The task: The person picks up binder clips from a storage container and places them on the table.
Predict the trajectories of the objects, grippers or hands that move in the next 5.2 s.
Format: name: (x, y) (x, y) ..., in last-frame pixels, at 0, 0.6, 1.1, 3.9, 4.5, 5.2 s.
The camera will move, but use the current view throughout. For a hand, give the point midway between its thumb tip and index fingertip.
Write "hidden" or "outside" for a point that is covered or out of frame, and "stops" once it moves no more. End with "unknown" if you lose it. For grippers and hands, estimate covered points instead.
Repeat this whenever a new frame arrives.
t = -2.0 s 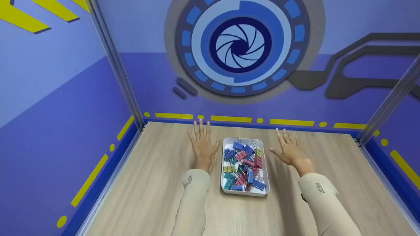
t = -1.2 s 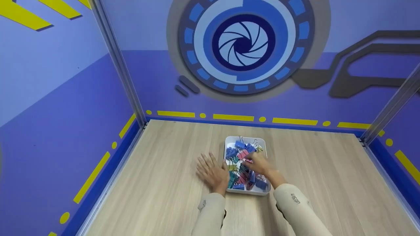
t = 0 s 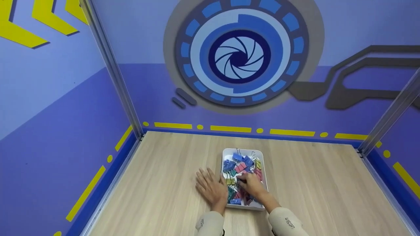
teal binder clip: (240, 181) (242, 173) (262, 156) (296, 188) stops
right hand: (240, 183) (240, 176) (262, 160) unknown

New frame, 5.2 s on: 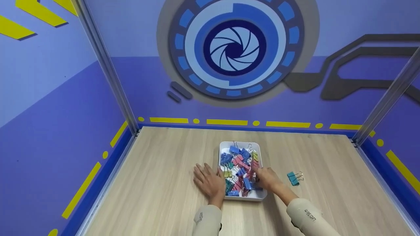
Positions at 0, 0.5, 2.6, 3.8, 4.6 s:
right hand: (255, 179) (256, 177) (304, 168) (252, 171) (255, 173)

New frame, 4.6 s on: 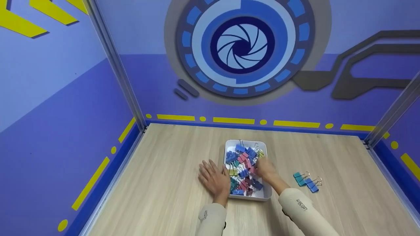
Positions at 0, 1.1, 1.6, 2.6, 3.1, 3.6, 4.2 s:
pink binder clip: hidden (285, 169) (288, 169) (294, 168) stops
right hand: (260, 172) (289, 171) (292, 172) (260, 167) (260, 167) (260, 170) (261, 173)

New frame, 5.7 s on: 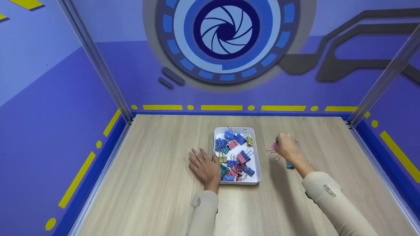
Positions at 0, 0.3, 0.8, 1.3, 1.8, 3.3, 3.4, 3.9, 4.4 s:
pink binder clip: (276, 147) (284, 159) (282, 159) (287, 159) (292, 159) stops
pink binder clip: (241, 159) (241, 159) (241, 159) (241, 159) (241, 159) (268, 144) (271, 149) (275, 157) hidden
right hand: (277, 147) (289, 159) (287, 161) (285, 157) (249, 151) (270, 148) (273, 151) (277, 159) (280, 158)

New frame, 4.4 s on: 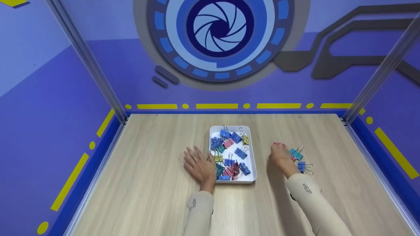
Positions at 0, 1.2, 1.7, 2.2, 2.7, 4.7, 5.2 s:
blue binder clip: (241, 153) (237, 154) (240, 149) (268, 152) (287, 171) (287, 165) (287, 165)
right hand: (275, 156) (241, 157) (242, 150) (270, 152) (289, 170) (246, 172) (246, 169)

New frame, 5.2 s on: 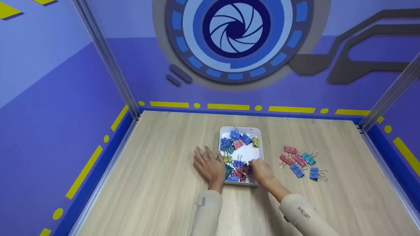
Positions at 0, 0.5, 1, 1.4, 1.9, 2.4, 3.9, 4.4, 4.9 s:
blue binder clip: (251, 165) (251, 159) (264, 156) (282, 173) (291, 170) hidden (295, 170) (295, 170) hidden
dark pink binder clip: (245, 168) (245, 168) (245, 168) (245, 168) (245, 168) (245, 168) (251, 166) (255, 161) (285, 162)
right hand: (255, 171) (255, 166) (268, 161) (286, 174) (293, 171) (282, 163) (257, 172) (260, 168) (282, 165)

